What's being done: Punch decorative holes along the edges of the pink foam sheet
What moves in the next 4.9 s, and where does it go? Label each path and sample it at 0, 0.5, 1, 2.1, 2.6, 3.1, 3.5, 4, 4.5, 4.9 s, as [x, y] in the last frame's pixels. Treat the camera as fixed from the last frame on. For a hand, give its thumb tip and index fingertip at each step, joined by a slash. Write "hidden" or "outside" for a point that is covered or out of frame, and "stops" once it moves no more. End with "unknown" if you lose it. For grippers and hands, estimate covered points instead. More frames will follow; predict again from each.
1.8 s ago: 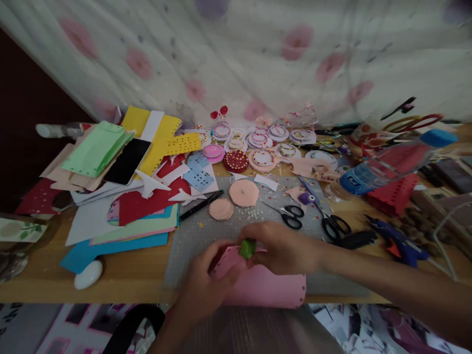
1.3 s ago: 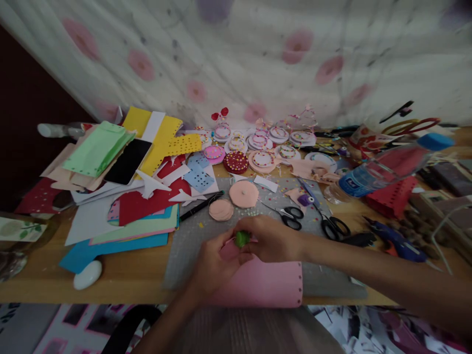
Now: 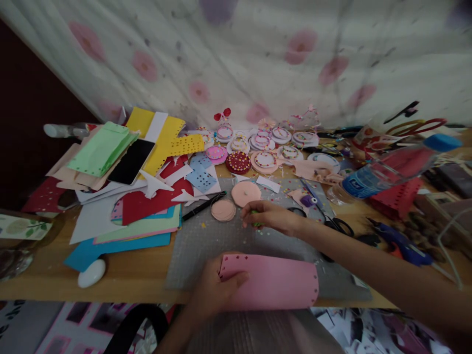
pink foam sheet: [267, 281] [268, 281] [260, 279] [256, 300] [251, 290] [256, 289] [258, 285] [256, 277] [252, 278] [251, 281]
small green craft punch: [256, 217] [256, 210] [252, 209] [247, 253] [248, 239] [250, 238] [248, 240] [245, 233] [242, 228] [241, 225]
left hand: [246, 273]/[245, 257] [247, 271]/[247, 257] [236, 255]/[238, 251] [234, 256]/[240, 254] [236, 242]/[238, 244] [235, 241]/[238, 242] [252, 259]/[246, 230] [256, 249]/[251, 219] [248, 238]/[249, 219] [238, 243]/[238, 219]
right hand: [244, 222]/[242, 219] [241, 218]/[242, 215] [246, 217]/[244, 214] [254, 274]/[236, 254] [250, 255]/[243, 244] [251, 252]/[249, 248] [252, 252]/[247, 248] [249, 243]/[242, 238] [244, 236]/[238, 232] [241, 235]/[234, 227]

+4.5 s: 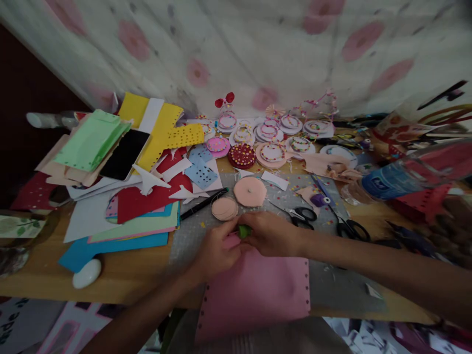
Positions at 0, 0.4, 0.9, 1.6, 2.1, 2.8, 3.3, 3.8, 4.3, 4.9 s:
pink foam sheet: [254, 288] [254, 293] [258, 309] [249, 306] [251, 290] [257, 290] [250, 293] [251, 298] [252, 291] [250, 289]
small green craft punch: [244, 231] [243, 229] [259, 218] [260, 209] [255, 242] [254, 246] [248, 244] [249, 247] [245, 239] [243, 235]
left hand: [250, 244]/[252, 222] [239, 250]/[240, 222] [230, 283]/[237, 263] [222, 277]/[230, 261] [233, 252]/[241, 250] [235, 247]/[243, 249] [233, 245]/[239, 247] [258, 270]/[255, 239] [253, 258]/[251, 232] [252, 262]/[248, 225]
right hand: [246, 240]/[240, 234] [243, 241]/[236, 231] [247, 215]/[243, 216] [243, 215]/[240, 215] [257, 263]/[245, 238] [254, 271]/[244, 249] [247, 262]/[245, 251] [252, 257]/[244, 254] [246, 250]/[240, 247] [246, 247]/[234, 241]

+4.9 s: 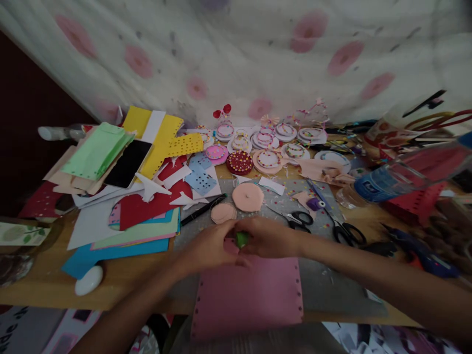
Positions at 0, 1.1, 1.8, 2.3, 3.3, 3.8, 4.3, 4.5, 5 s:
pink foam sheet: [249, 292] [248, 314] [242, 302] [249, 295] [256, 297] [252, 291] [246, 291] [247, 299] [247, 299]
small green craft punch: [241, 239] [263, 219] [269, 215] [267, 224] [263, 249] [262, 251] [255, 246] [252, 249] [252, 243]
left hand: [250, 265]/[247, 229] [219, 296]/[233, 285] [225, 265]/[227, 271] [232, 248]/[234, 253] [251, 262]/[241, 280] [248, 250]/[247, 267] [242, 248]/[240, 260] [244, 253]/[240, 252] [262, 268]/[254, 240]
right hand: [244, 250]/[233, 245] [244, 222]/[244, 223] [249, 217]/[250, 222] [263, 249]/[261, 254] [266, 274]/[252, 249] [262, 272]/[251, 254] [257, 261]/[255, 256] [254, 262]/[253, 258] [255, 254]/[248, 250]

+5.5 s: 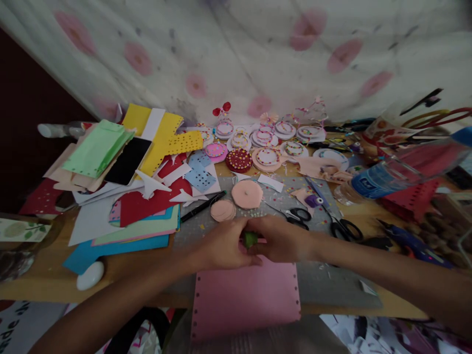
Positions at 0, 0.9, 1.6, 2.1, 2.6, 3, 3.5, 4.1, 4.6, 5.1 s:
pink foam sheet: [246, 293] [245, 291] [245, 283] [239, 290] [234, 297] [241, 299] [238, 293] [232, 297] [237, 298] [245, 293]
small green craft punch: [250, 240] [246, 236] [250, 236] [266, 217] [259, 250] [254, 250] [247, 245] [233, 250] [233, 253] [237, 249]
left hand: [261, 262]/[258, 232] [251, 249]/[254, 232] [244, 256]/[250, 234] [238, 250]/[239, 258] [227, 248]/[228, 258] [236, 254]/[239, 264] [230, 245]/[238, 253] [239, 269]/[240, 243] [240, 270]/[242, 252] [241, 263]/[242, 254]
right hand: [256, 249]/[248, 247] [252, 244]/[244, 240] [254, 247]/[245, 239] [265, 226]/[259, 219] [258, 267]/[252, 250] [254, 266]/[249, 255] [255, 270]/[240, 238] [255, 247]/[251, 253] [256, 246]/[252, 254] [256, 242]/[253, 250]

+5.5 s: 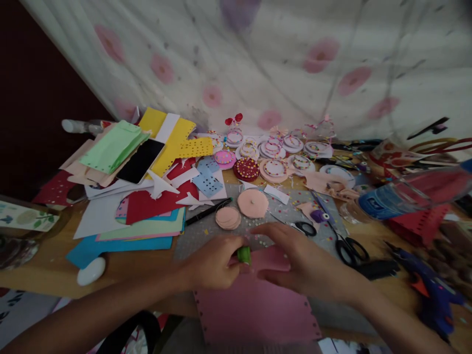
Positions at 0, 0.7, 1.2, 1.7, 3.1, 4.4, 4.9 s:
pink foam sheet: [253, 300] [258, 297] [261, 298] [262, 298] [235, 299] [241, 303] [249, 304]
small green craft punch: [244, 255] [252, 250] [252, 242] [247, 240] [243, 258] [303, 272] [287, 240]
left hand: [246, 268]/[249, 259] [250, 261]/[257, 254] [250, 250]/[258, 246] [253, 254]/[254, 236] [249, 273]/[251, 254] [247, 267]/[248, 267] [248, 264]/[246, 279]
right hand: [260, 272]/[249, 236] [249, 269]/[247, 246] [253, 259]/[247, 235] [271, 247]/[266, 255] [250, 274]/[245, 245] [281, 268]/[286, 283] [289, 254]/[277, 225]

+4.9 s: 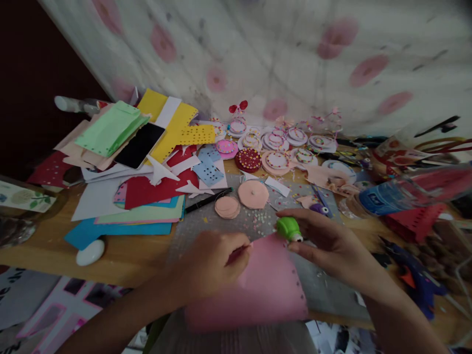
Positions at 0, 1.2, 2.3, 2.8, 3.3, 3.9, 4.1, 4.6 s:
pink foam sheet: [247, 287] [237, 305] [231, 301] [231, 299] [234, 301] [238, 298] [238, 298] [233, 304]
small green craft punch: [288, 229] [267, 257] [257, 251] [256, 243] [253, 241] [250, 239] [252, 237] [268, 226]
left hand: [247, 251]/[244, 265] [252, 259]/[250, 268] [246, 249]/[243, 256] [267, 269]/[264, 236] [259, 258]/[261, 233] [256, 252]/[261, 230] [259, 260]/[260, 226] [239, 270]/[231, 274]
right hand: [289, 242]/[279, 214] [269, 279]/[263, 264] [259, 267]/[257, 257] [259, 254]/[253, 253] [257, 249]/[249, 251] [255, 246]/[246, 247] [256, 249]/[246, 246] [271, 237]/[260, 224]

